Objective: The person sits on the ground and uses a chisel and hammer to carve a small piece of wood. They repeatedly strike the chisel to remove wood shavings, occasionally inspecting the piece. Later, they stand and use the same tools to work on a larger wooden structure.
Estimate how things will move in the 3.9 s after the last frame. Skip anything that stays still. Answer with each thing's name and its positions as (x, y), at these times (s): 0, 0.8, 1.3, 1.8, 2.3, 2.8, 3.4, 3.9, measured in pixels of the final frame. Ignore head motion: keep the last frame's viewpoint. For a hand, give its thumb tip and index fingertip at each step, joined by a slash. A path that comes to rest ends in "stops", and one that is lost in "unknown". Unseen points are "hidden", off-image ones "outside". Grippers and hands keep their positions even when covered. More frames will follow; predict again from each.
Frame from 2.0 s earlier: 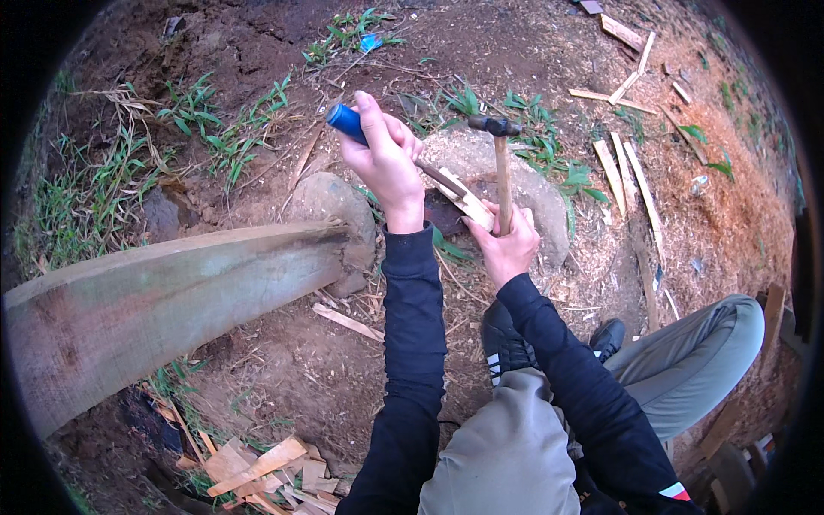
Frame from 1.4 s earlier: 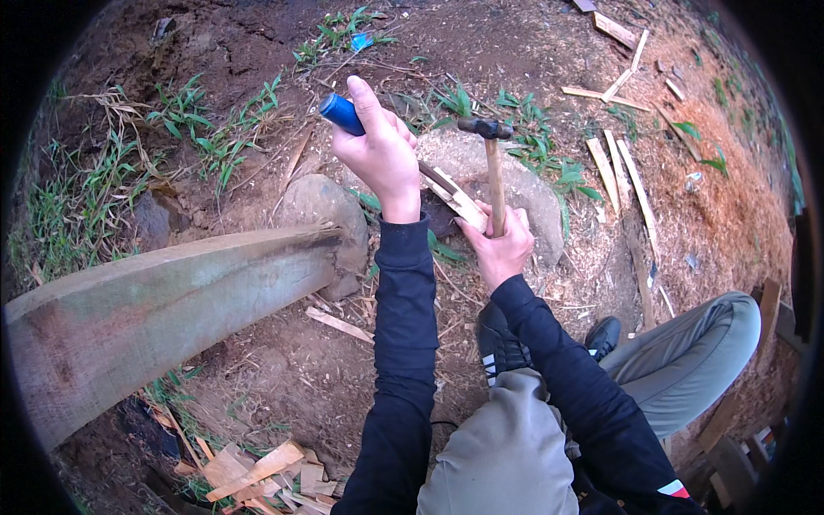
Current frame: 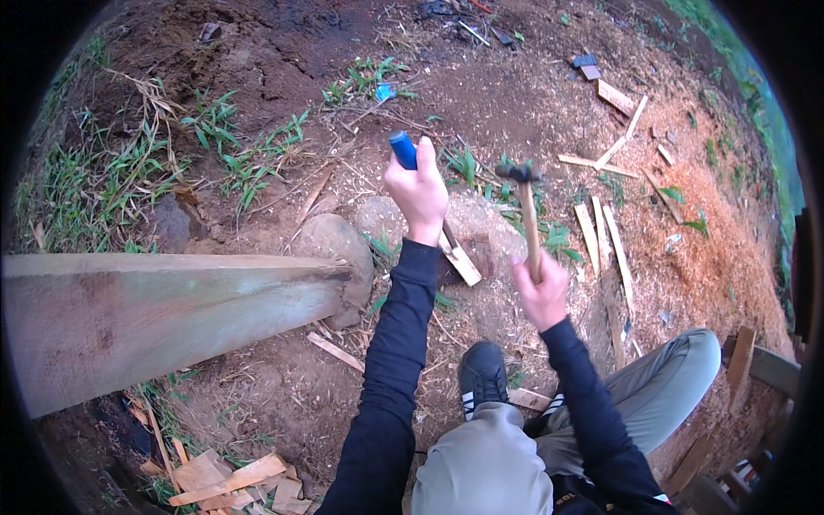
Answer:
chisel with blue handle: (406, 153) (417, 163) (424, 163) (428, 164) (430, 163) (402, 183) (367, 259) (360, 288)
ball-peen hammer with wooden handle: (529, 216) (439, 69) (416, 26) outside (452, 123) (524, 192) (460, 211) (444, 212)
left hand: (423, 141)/(427, 161) (435, 150)/(437, 166) (439, 152)/(440, 169) (442, 154)/(445, 170) (446, 152)/(446, 168) (414, 162)/(418, 181) (391, 235)/(390, 249) (377, 268)/(385, 278)
right hand: (516, 258)/(525, 266) (493, 68)/(540, 96) (488, 77)/(538, 90) (481, 50)/(523, 57) (497, 132)/(520, 116) (488, 242)/(508, 241) (490, 258)/(492, 245) (485, 253)/(495, 243)

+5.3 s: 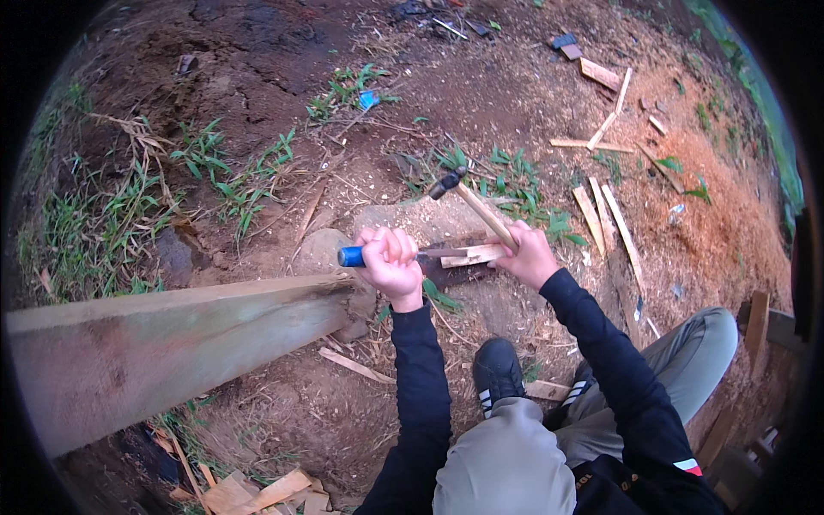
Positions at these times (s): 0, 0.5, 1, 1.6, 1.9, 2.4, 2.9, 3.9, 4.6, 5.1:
chisel with blue handle: (355, 257) (348, 270) (369, 261) (381, 260) (382, 261) (389, 254) (389, 254) (392, 248) (386, 248) (398, 243)
ball-peen hammer with wooden handle: (479, 209) (475, 213) (478, 212) (320, 246) (322, 243) (255, 181) (364, 236) (212, 152) (231, 140) (372, 221)
left hand: (374, 231)/(379, 254) (359, 245)/(368, 263) (389, 236)/(389, 256) (401, 237)/(402, 255) (402, 235)/(402, 256) (411, 228)/(408, 252) (412, 233)/(409, 254) (415, 227)/(413, 251) (403, 222)/(404, 247) (416, 218)/(414, 243)
right hand: (497, 263)/(492, 241) (498, 260)/(498, 245) (497, 256)/(502, 242) (424, 242)/(443, 205) (420, 228)/(430, 201) (374, 196)/(424, 171) (433, 224)/(475, 195) (327, 219)/(392, 180) (347, 205)/(408, 179) (424, 218)/(468, 196)

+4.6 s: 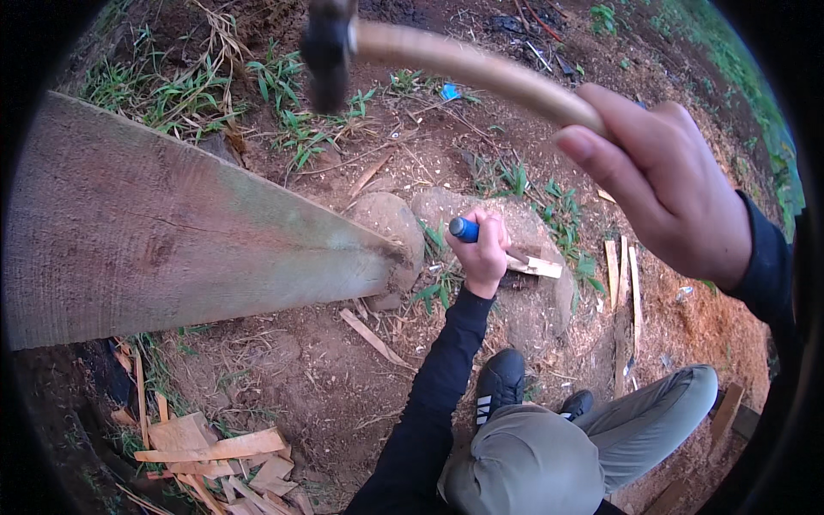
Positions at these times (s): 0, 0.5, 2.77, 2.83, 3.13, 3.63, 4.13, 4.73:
chisel with blue handle: (467, 232) (482, 231) (465, 246) (469, 244) (464, 239) (456, 253) (486, 240) (483, 217)
ball-peen hammer with wooden handle: (453, 61) (520, 199) (589, 261) (590, 262) (577, 233) (570, 252) (565, 239) (561, 239)
left hand: (492, 215)/(485, 237) (507, 216)/(498, 237) (484, 226)/(475, 249) (498, 224)/(486, 247) (499, 218)/(484, 244) (469, 223)/(479, 252) (513, 237)/(505, 235) (507, 207)/(502, 223)
right hand: (560, 176)/(590, 180) (573, 215)/(602, 212) (552, 282)/(557, 285) (551, 288)/(555, 291) (544, 260)/(556, 258) (534, 279)/(542, 272) (536, 271)/(543, 266) (535, 270)/(542, 265)

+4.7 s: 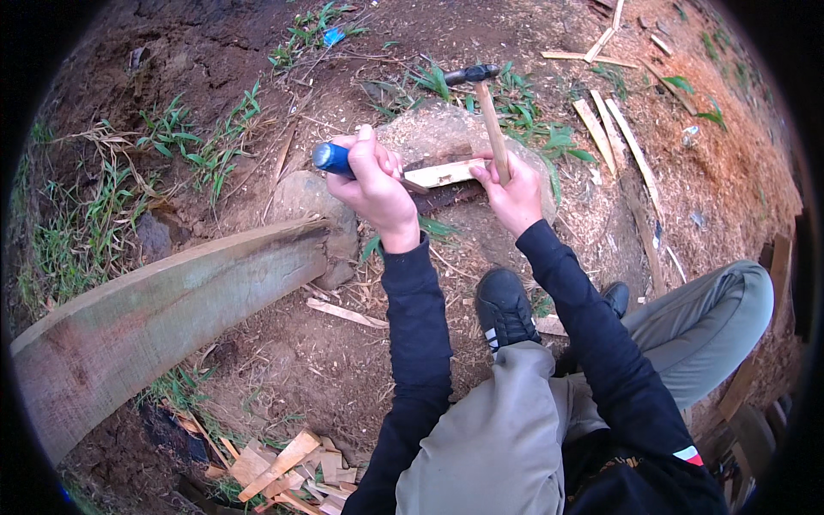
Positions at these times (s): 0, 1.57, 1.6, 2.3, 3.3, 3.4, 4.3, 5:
chisel with blue handle: (337, 160) (375, 116) (377, 115) (375, 96) (388, 88) (386, 87) (400, 86) (394, 99)
ball-peen hammer with wooden handle: (491, 122) (472, 112) (472, 112) (470, 106) (412, 4) hidden hidden outside
left hand: (359, 132)/(366, 151) (404, 83)/(411, 112) (405, 82)/(413, 111) (399, 75)/(405, 100) (407, 69)/(418, 92) (404, 67)/(414, 92) (417, 69)/(425, 93) (412, 78)/(419, 99)
right hand: (476, 171)/(483, 161) (469, 163)/(474, 152) (469, 163)/(475, 152) (476, 152)/(488, 149) (523, 21)/(550, 36) outside outside outside/(529, 12)

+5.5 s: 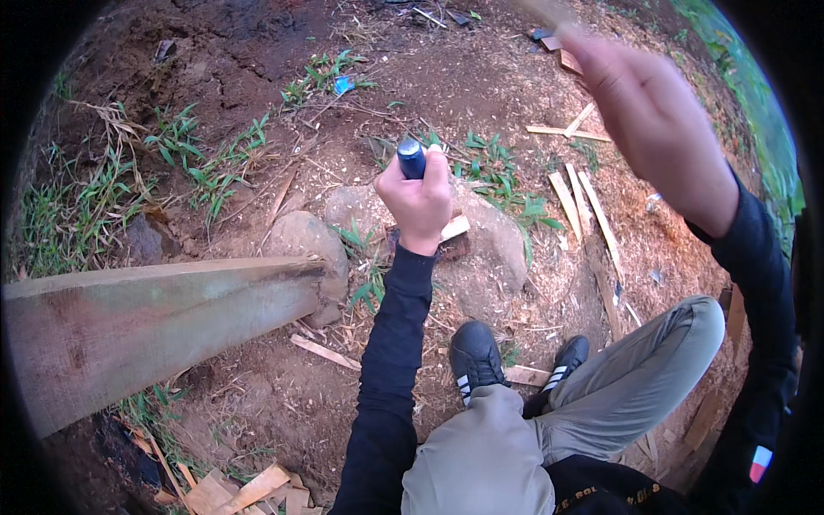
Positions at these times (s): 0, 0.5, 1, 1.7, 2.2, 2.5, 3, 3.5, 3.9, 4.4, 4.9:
chisel with blue handle: (412, 161) (425, 169) (418, 163) (424, 165) (425, 161) (424, 160) (423, 164) (424, 161) (402, 142) (397, 133) (413, 187)
ball-peen hammer with wooden handle: (543, 10) (478, 131) (504, 98) (546, 46) (491, 24) (560, 35) (490, 122) (507, 101) (466, 171) (464, 169) (426, 153)
small pale wood piece with chiseled notch: (453, 229) (453, 229) (453, 229) (453, 229) (453, 229) (453, 229) (453, 229) (453, 229) (442, 234) (437, 238) (454, 235)
left hand: (434, 147)/(435, 164) (443, 152)/(440, 173) (436, 151)/(438, 170) (445, 152)/(442, 170) (442, 149)/(442, 166) (442, 151)/(442, 168) (443, 152)/(441, 169) (443, 149)/(442, 167) (420, 134)/(423, 151) (417, 127)/(418, 142) (433, 167)/(430, 187)
right hand: (551, 83)/(569, 101) (538, 164)/(547, 155) (591, 94)/(572, 65) (563, 152)/(575, 144) (553, 112)/(569, 128) (585, 89)/(571, 77) (557, 146)/(580, 162) (512, 162)/(525, 187) (445, 214)/(470, 222) (452, 212)/(468, 217) (448, 181)/(464, 180)

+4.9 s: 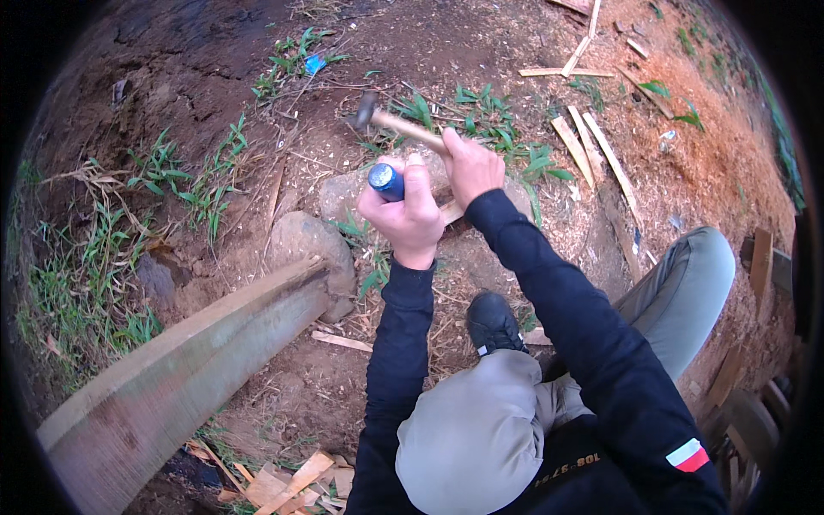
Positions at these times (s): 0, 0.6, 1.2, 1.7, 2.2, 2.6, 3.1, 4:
chisel with blue handle: (389, 184) (391, 191) (364, 124) (383, 266) (354, 127) (335, 232) hidden hidden
ball-peen hammer with wooden handle: (407, 129) (437, 135) (424, 141) (422, 137) (426, 139) (415, 132) (418, 125) (599, 220)
small pale wood piece with chiseled notch: (451, 212) (440, 224) (429, 234) (428, 229) (425, 234) (411, 222) hidden hidden
left hand: (406, 159)/(407, 180) (412, 156)/(414, 181) (375, 118)/(383, 134) (414, 231)/(405, 247) (369, 119)/(375, 128) (359, 203)/(362, 208) (551, 165)/(524, 156) (752, 279)/(735, 239)
right hand: (436, 154)/(453, 150) (446, 170)/(456, 168) (441, 178)/(452, 172) (442, 173)/(451, 167) (440, 177)/(451, 170) (443, 167)/(452, 165) (472, 154)/(477, 150) (585, 284)/(576, 305)

